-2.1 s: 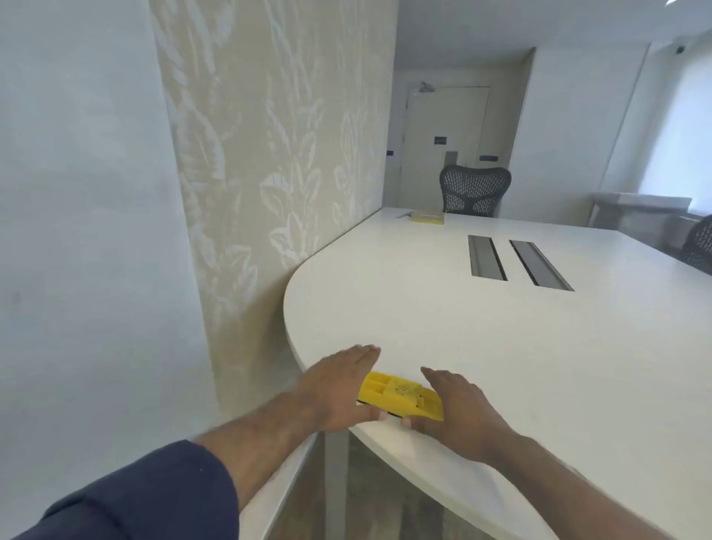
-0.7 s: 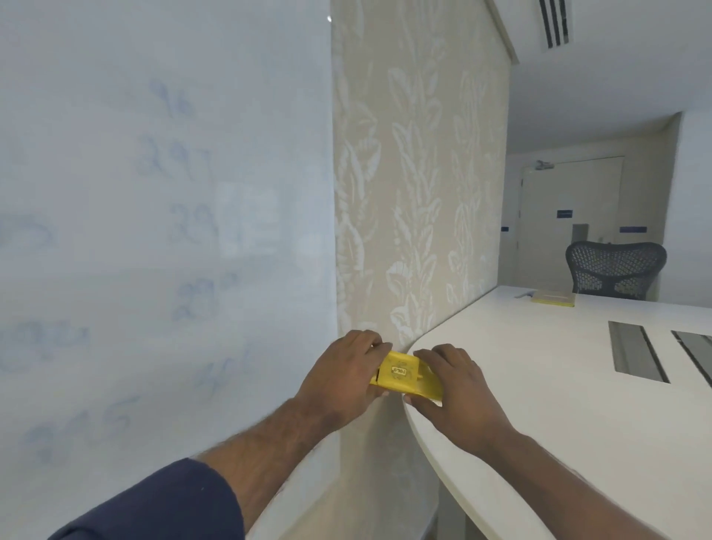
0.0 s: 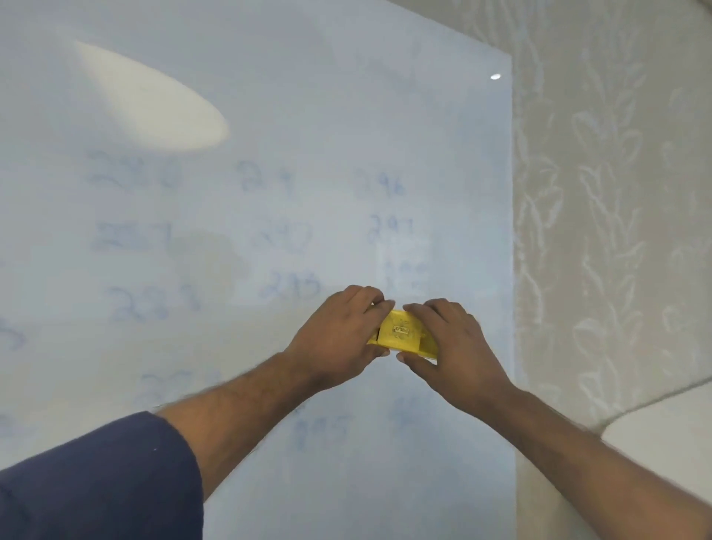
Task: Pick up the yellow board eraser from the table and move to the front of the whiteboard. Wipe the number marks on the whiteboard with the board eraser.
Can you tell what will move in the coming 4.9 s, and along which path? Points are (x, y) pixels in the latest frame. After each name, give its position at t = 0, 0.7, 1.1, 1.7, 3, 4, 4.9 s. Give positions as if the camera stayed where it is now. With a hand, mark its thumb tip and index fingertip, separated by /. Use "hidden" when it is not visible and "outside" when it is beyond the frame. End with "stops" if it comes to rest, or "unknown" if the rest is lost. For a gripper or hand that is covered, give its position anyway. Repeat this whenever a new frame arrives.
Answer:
yellow board eraser: (402, 333) (142, 283) (31, 242) outside outside outside outside
left hand: (377, 351)/(378, 307) (137, 305)/(135, 255) (5, 285)/outside outside outside outside outside
right hand: (392, 352)/(398, 310) (139, 305)/(146, 258) (43, 271)/(51, 216) outside outside outside outside

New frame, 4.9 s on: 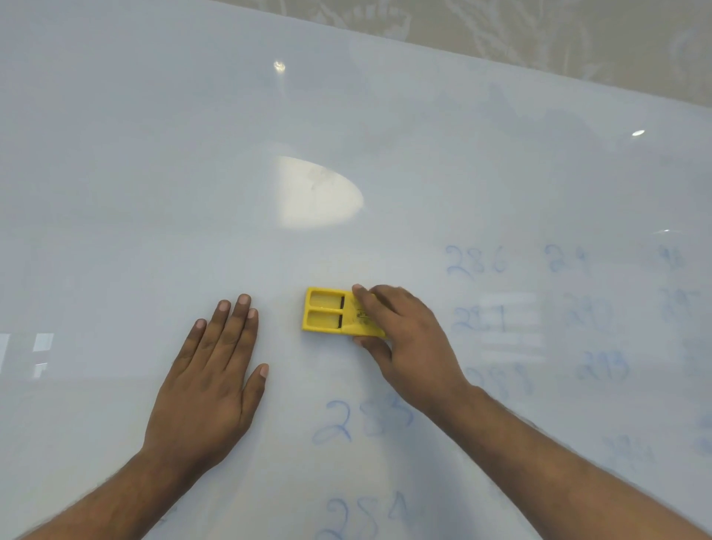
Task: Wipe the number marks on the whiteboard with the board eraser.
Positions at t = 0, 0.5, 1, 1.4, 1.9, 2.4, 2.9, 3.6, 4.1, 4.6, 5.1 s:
yellow board eraser: (349, 313) (377, 384) (335, 419) (377, 398) (356, 467) (359, 417) outside outside outside outside outside
left hand: (258, 364)/(245, 309) (251, 381)/(241, 329) (250, 400)/(239, 344) (249, 416)/(238, 359) (248, 434)/(236, 376) (246, 453)/(233, 396) (245, 472)/(231, 411) (243, 498)/(230, 435) (244, 511)/(230, 448) (243, 517)/(230, 453) (242, 519)/(229, 452)
right hand: (359, 336)/(359, 288) (393, 390)/(383, 346) (351, 429)/(344, 383) (390, 414)/(384, 367) (375, 476)/(365, 432) (370, 440)/(371, 388) outside/(373, 514) outside outside/(362, 519) outside outside

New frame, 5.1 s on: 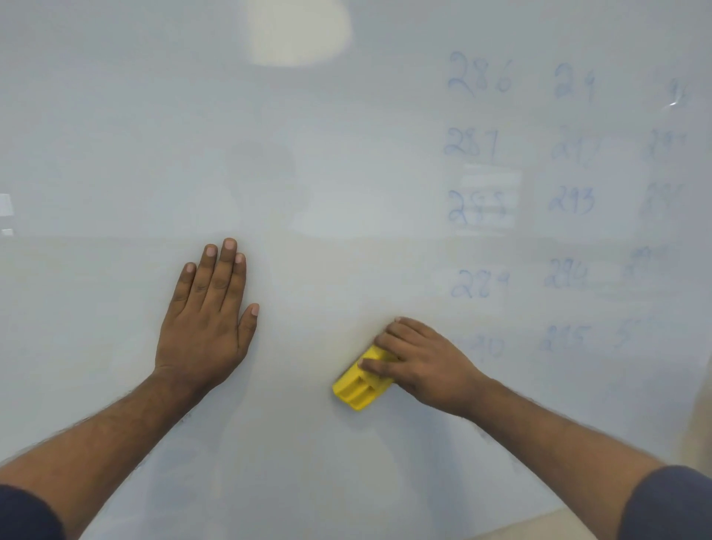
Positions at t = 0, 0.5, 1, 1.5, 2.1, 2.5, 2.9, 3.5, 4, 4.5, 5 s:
yellow board eraser: (369, 375) (420, 328) (447, 210) (485, 119) (480, 50) (503, 116) (478, 85) (494, 121) (501, 213) (478, 209) (486, 218)
left hand: (248, 300)/(229, 249) (250, 300)/(229, 249) (328, 217)/(311, 160) (395, 113)/(379, 50) (406, 100)/(392, 36) (403, 111)/(390, 50) (401, 125)/(390, 66) (399, 157)/(389, 100) (399, 172)/(384, 119) (399, 197)/(382, 147) (401, 225)/(385, 178)
right hand: (393, 361)/(368, 357) (439, 320)/(420, 306) (455, 227)/(465, 182) (496, 136)/(501, 88) (490, 72)/(496, 16) (519, 126)/(518, 84) (487, 106)/(496, 54) (503, 143)/(510, 98) (513, 223)/(511, 190) (489, 226)/(489, 189) (495, 235)/(496, 201)

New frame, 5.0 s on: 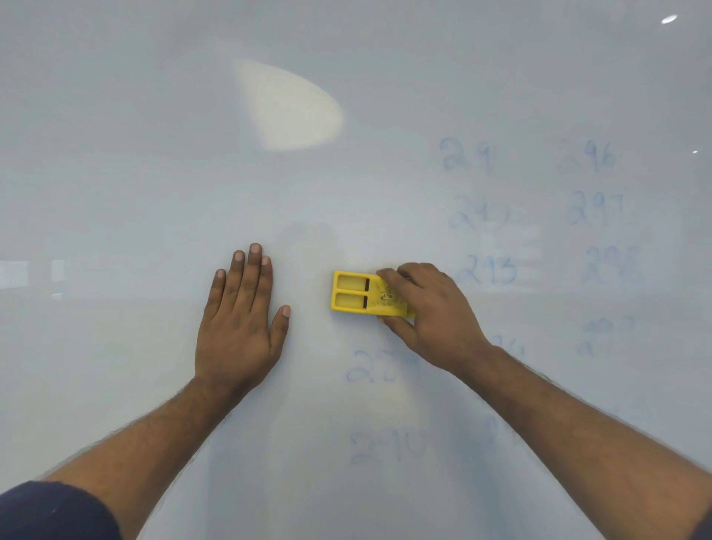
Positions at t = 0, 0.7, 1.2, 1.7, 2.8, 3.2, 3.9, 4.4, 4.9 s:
yellow board eraser: (373, 294) (395, 331) (382, 409) (363, 392) (393, 423) (434, 437) (486, 201) (470, 137) (485, 185)
left hand: (278, 304)/(257, 257) (281, 341)/(262, 296) (285, 364)/(267, 318) (287, 380)/(270, 335) (289, 387)/(272, 341) (306, 361)/(286, 313) (397, 194)/(379, 146) (399, 189)/(380, 143) (395, 193)/(378, 148)
right hand: (383, 312)/(384, 275) (405, 346)/(406, 311) (401, 419)/(391, 385) (378, 404)/(374, 367) (410, 429)/(397, 401) (450, 430)/(434, 395) (500, 214)/(495, 172) (480, 154)/(484, 111) (502, 195)/(496, 156)

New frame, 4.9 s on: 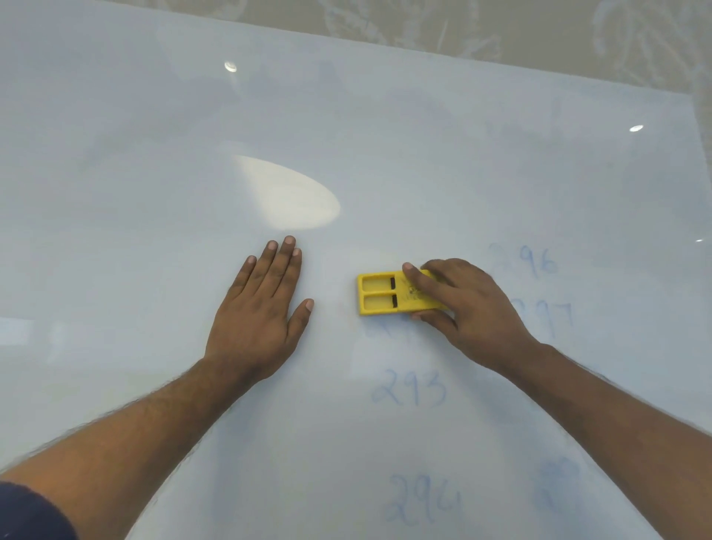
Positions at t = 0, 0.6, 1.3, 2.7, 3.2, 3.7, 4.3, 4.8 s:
yellow board eraser: (400, 292) (393, 312) (400, 347) (393, 408) (414, 403) (444, 509) outside outside
left hand: (303, 296)/(289, 250) (301, 308)/(288, 260) (304, 342)/(288, 293) (321, 412)/(306, 358) (320, 434)/(307, 381) (316, 452)/(306, 399) (318, 481)/(307, 424) (322, 518)/(309, 457)
right hand: (417, 304)/(411, 262) (406, 330)/(405, 287) (416, 365)/(412, 321) (411, 428)/(406, 382) (428, 423)/(427, 377) (464, 517)/(452, 468) outside/(439, 512) outside/(431, 513)

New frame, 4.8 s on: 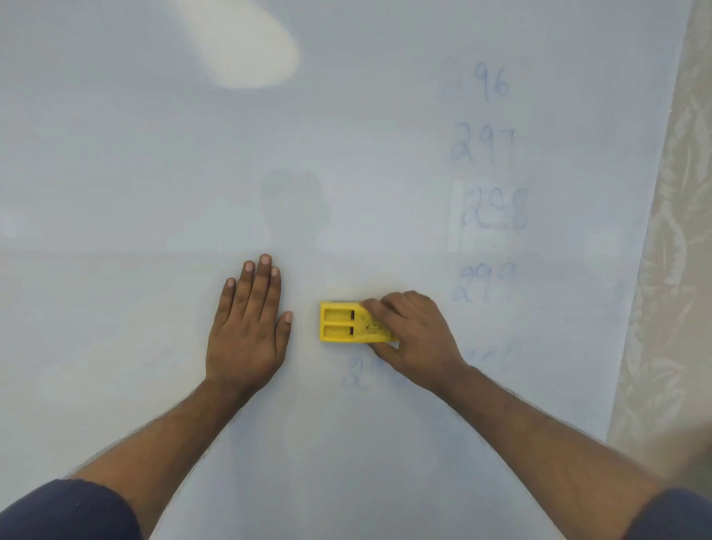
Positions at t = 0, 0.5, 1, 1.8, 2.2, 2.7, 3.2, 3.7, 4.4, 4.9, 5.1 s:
yellow board eraser: (358, 322) (375, 331) (394, 393) (415, 383) (449, 300) (477, 184) (477, 94) (473, 101) (482, 156) (491, 135) (481, 184)
left hand: (281, 308)/(266, 265) (284, 330)/(269, 288) (287, 342)/(272, 300) (293, 344)/(271, 298) (326, 273)/(306, 223) (367, 159)/(347, 106) (405, 127)/(388, 75) (406, 131)/(387, 77) (410, 165)/(395, 116) (411, 191)/(398, 145) (411, 205)/(399, 159)
right hand: (373, 334)/(369, 302) (387, 343)/(382, 310) (415, 389)/(394, 371) (433, 383)/(414, 361) (459, 316)/(457, 272) (490, 195)/(496, 147) (487, 112)/(489, 62) (489, 123)/(486, 78) (494, 168)/(491, 127) (497, 157)/(501, 115) (493, 200)/(493, 160)

